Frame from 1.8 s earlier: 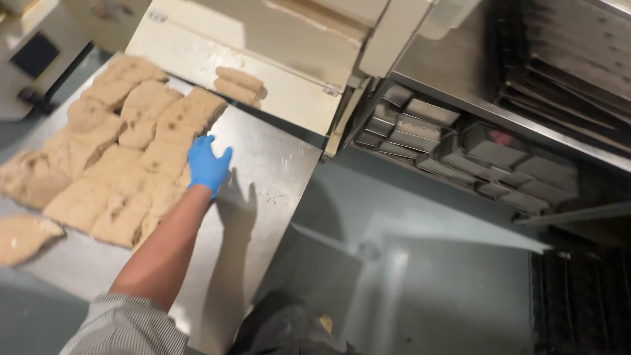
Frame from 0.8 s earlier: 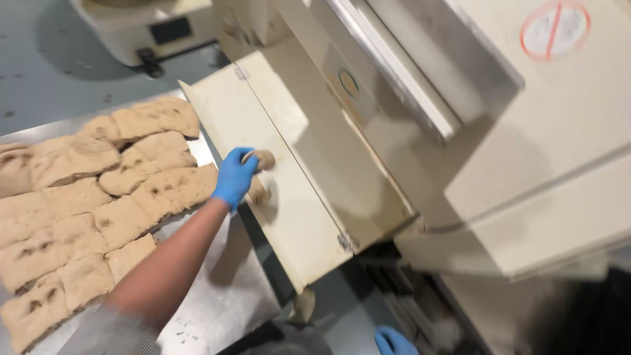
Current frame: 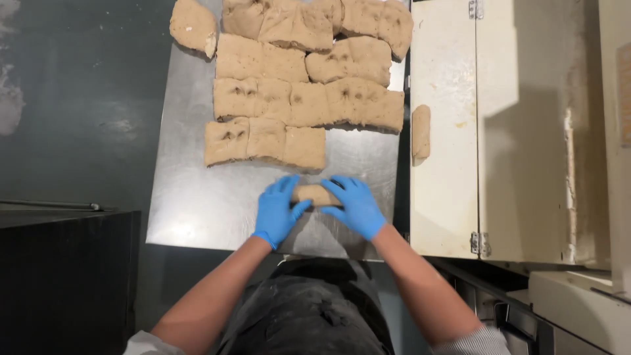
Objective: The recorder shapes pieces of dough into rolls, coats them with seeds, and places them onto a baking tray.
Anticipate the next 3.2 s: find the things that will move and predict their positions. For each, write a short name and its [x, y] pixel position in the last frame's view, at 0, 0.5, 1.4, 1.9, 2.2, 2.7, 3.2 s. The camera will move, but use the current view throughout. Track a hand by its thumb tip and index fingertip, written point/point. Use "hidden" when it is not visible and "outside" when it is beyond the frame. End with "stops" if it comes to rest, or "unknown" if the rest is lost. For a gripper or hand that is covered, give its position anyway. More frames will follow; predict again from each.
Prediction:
tapered dough roll: [314, 195] [322, 196] [318, 204] [321, 201] [315, 235] [320, 230] [343, 200]
left hand: [305, 201]/[292, 178] [308, 186]/[305, 190] [313, 179]/[290, 156] [311, 184]/[275, 164] [299, 263]/[289, 228] [300, 255]/[298, 221] [330, 214]/[332, 178]
right hand: [326, 209]/[327, 182] [337, 182]/[341, 193] [324, 175]/[352, 153] [334, 179]/[366, 157] [330, 255]/[348, 220] [332, 232]/[348, 200] [399, 225]/[425, 204]

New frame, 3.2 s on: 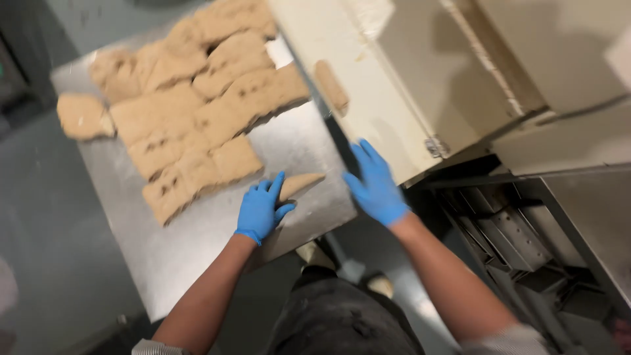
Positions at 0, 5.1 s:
tapered dough roll: [288, 187] [263, 176]
left hand: [292, 205]/[276, 174] outside
right hand: [348, 179]/[358, 148] outside

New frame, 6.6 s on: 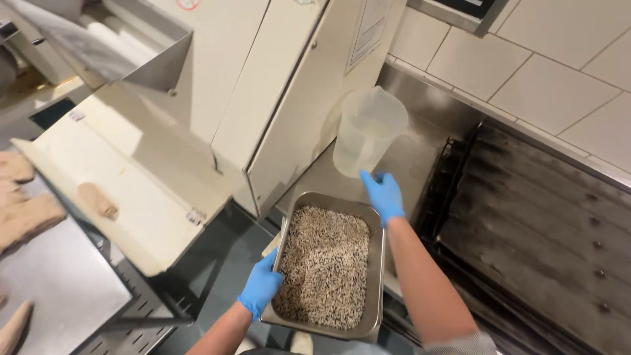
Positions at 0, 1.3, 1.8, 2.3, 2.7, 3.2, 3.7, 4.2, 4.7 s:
tapered dough roll: [12, 330] [21, 341] [113, 339] [233, 261] [359, 179] [361, 176] [362, 198] [488, 253] [489, 252]
metal pan of seeds: [326, 266] [348, 195] stops
clear plastic jug: [367, 133] hidden hidden [389, 116] stops
left hand: [278, 280]/[286, 247] [71, 299]/[35, 298] [119, 315]/[130, 310] unknown

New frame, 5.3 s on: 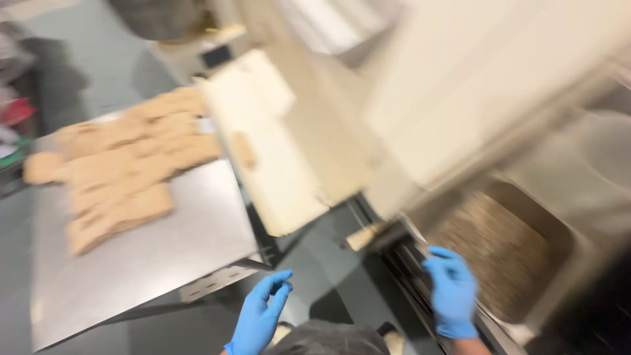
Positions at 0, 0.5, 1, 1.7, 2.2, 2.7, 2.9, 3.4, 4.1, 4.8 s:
short dough roll: [245, 150] [250, 159] [168, 209] [171, 223] stops
flat square dough piece: [153, 202] [153, 202] [153, 202] [123, 199] [131, 174] [146, 150] [146, 145] [85, 166] [174, 129] outside
flat square dough piece: [120, 216] [120, 216] [120, 216] [53, 205] [68, 183] [89, 154] [89, 154] [89, 154] [89, 154] [187, 182]
left hand: [290, 289]/[292, 272] [199, 284]/[200, 276] [131, 220]/[125, 214] [107, 191]/[118, 184] [120, 169]/[144, 166] [130, 150]/[161, 138] [118, 140]/[153, 138] [103, 153]/[109, 145] [165, 129]/[172, 122] [196, 184]/[195, 179]
right hand: [435, 260]/[430, 258] [249, 150]/[260, 153] [179, 219]/[195, 198] [127, 205]/[133, 201] [115, 164]/[121, 160] [145, 123]/[143, 123] [161, 121]/[159, 124] [67, 101]/[92, 120] [174, 100]/[184, 106] [259, 6]/outside

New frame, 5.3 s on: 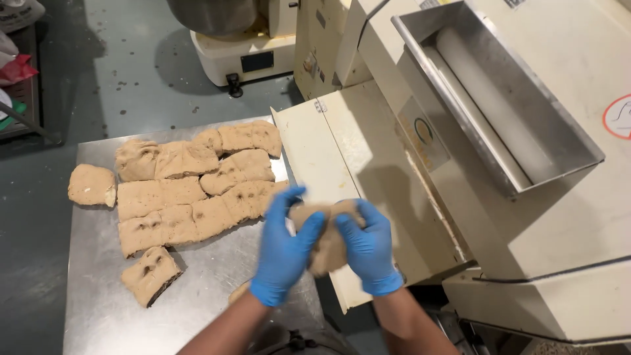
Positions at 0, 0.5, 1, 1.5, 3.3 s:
flat square dough piece: [326, 235] [312, 248] [334, 344] [334, 299] [493, 133]
left hand: [323, 227]/[314, 203] [293, 245]/[295, 236] [276, 312]/[311, 296] [331, 284]/[343, 271] unknown
right hand: [351, 224]/[347, 215] [333, 235]/[330, 227] [383, 302]/[346, 272] [341, 253]/[340, 244] [465, 153]/[473, 141]

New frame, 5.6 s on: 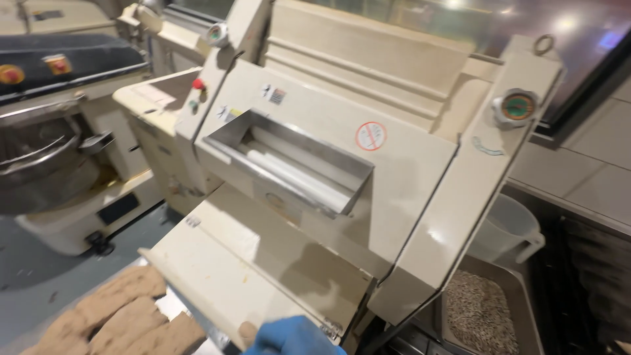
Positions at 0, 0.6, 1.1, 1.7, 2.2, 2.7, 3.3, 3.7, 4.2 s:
dimpled square dough piece: hidden hidden [227, 354] [259, 198] hidden hidden outside stops

